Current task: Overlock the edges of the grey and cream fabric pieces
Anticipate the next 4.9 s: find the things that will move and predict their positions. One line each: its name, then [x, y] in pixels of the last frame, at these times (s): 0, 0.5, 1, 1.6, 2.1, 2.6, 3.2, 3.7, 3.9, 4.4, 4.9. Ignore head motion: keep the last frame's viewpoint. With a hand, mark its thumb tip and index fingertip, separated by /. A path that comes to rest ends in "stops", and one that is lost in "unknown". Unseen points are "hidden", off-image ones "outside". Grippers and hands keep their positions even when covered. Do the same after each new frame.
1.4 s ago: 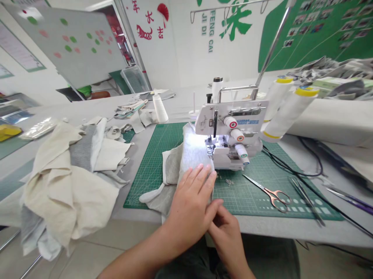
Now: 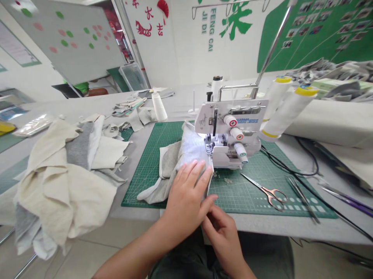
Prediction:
left hand: [212, 193]/[213, 169] [213, 185]/[212, 162] [217, 188]/[212, 162] [216, 191]/[213, 167] [214, 185]/[212, 162] [213, 188]/[210, 166] [214, 190]/[212, 166] [214, 188]/[212, 166] [213, 196]/[213, 175] [209, 186]/[212, 167] [204, 185]/[210, 168]
right hand: [200, 213]/[196, 219] [201, 214]/[196, 221] [200, 214]/[193, 212] [205, 205]/[198, 208] [204, 199]/[199, 202] [206, 195]/[200, 193] [210, 190]/[204, 184] [213, 189]/[206, 182] [214, 188]/[207, 180] [214, 184]/[213, 169] [209, 183]/[207, 167]

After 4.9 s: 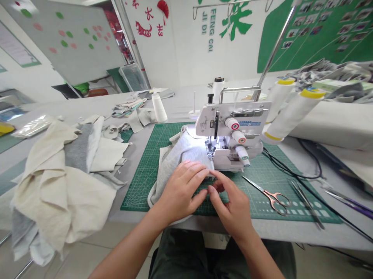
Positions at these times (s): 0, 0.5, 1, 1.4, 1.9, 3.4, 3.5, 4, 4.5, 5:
grey fabric piece: [174, 158] [173, 155] [172, 154] [170, 155] [169, 182] [169, 179] [169, 179] [168, 180] [168, 181] [163, 190]
rose-gold scissors: [270, 196] [270, 196] [270, 196] [267, 194] [260, 198] [200, 159] [200, 159] [200, 155] [231, 210] [245, 202]
left hand: [205, 189]/[211, 171] [206, 184]/[211, 167] [205, 179]/[210, 162] [208, 178]/[208, 156] [203, 150]/[204, 150] [199, 144]/[197, 148] [198, 145]/[197, 149] [196, 146]/[196, 150] [192, 149]/[194, 151] [176, 152]/[174, 153]
right hand: [211, 187]/[209, 171] [256, 198]/[256, 186] [270, 205]/[268, 195] [275, 205]/[272, 196] [275, 208]/[265, 202] [197, 156]/[200, 170] [197, 155]/[199, 169] [196, 155]/[199, 167] [237, 217]/[232, 212] [256, 203]/[249, 200]

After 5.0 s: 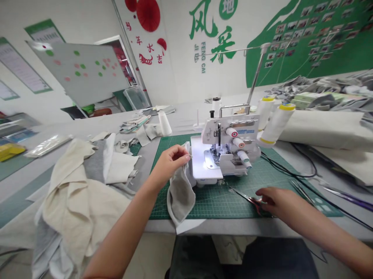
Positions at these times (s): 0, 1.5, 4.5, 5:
grey fabric piece: [181, 190] [96, 174] [114, 165] [114, 165]
left hand: [190, 157]/[188, 158] [98, 144]/[87, 144] [174, 167]/[173, 161] [175, 167]/[174, 162]
right hand: [262, 201]/[255, 200] [299, 224]/[290, 216] unknown

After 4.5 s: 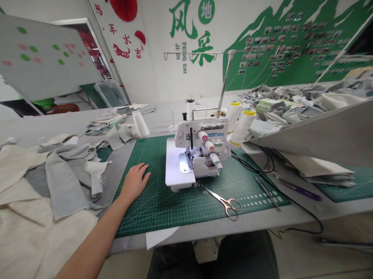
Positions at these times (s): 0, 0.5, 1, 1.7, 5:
cream fabric piece: hidden hidden hidden [128, 247] [115, 271]
left hand: [149, 172]/[149, 166] [149, 173]/[149, 167] [186, 239]/[193, 200] [145, 203]/[151, 202] [27, 193]/[31, 187]

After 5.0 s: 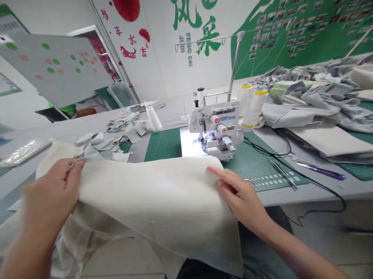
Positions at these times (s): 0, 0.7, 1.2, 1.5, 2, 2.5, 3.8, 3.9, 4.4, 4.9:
cream fabric piece: [160, 205] [163, 186] [172, 186] stops
left hand: [84, 167]/[85, 163] [212, 178]/[205, 154] [197, 156]/[199, 146] [189, 114]/[199, 120] [196, 108]/[204, 110] [196, 108]/[205, 110] [196, 111]/[202, 111] stops
right hand: [220, 181]/[205, 168] [209, 164]/[203, 156] [203, 166]/[199, 153] stops

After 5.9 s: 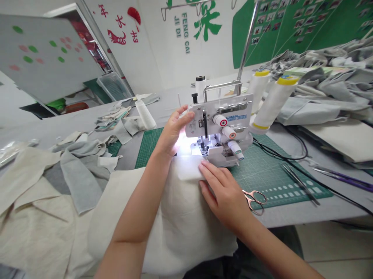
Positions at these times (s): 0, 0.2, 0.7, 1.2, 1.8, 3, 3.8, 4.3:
cream fabric piece: [168, 214] [167, 212] [166, 215] [165, 212] [165, 212] [163, 208] [155, 201] [155, 202]
left hand: [195, 112]/[193, 106] [186, 119]/[180, 124] [203, 188]/[201, 162] [199, 178]/[201, 158] [193, 172]/[196, 150] [199, 164]/[201, 156] [202, 181]/[204, 162] [204, 181]/[203, 162]
right hand: [203, 181]/[198, 165] [199, 183]/[198, 164] [211, 184]/[207, 170] [210, 190]/[207, 174] [201, 183]/[193, 171] [205, 184]/[193, 171] [207, 217]/[206, 226] [210, 214]/[208, 229]

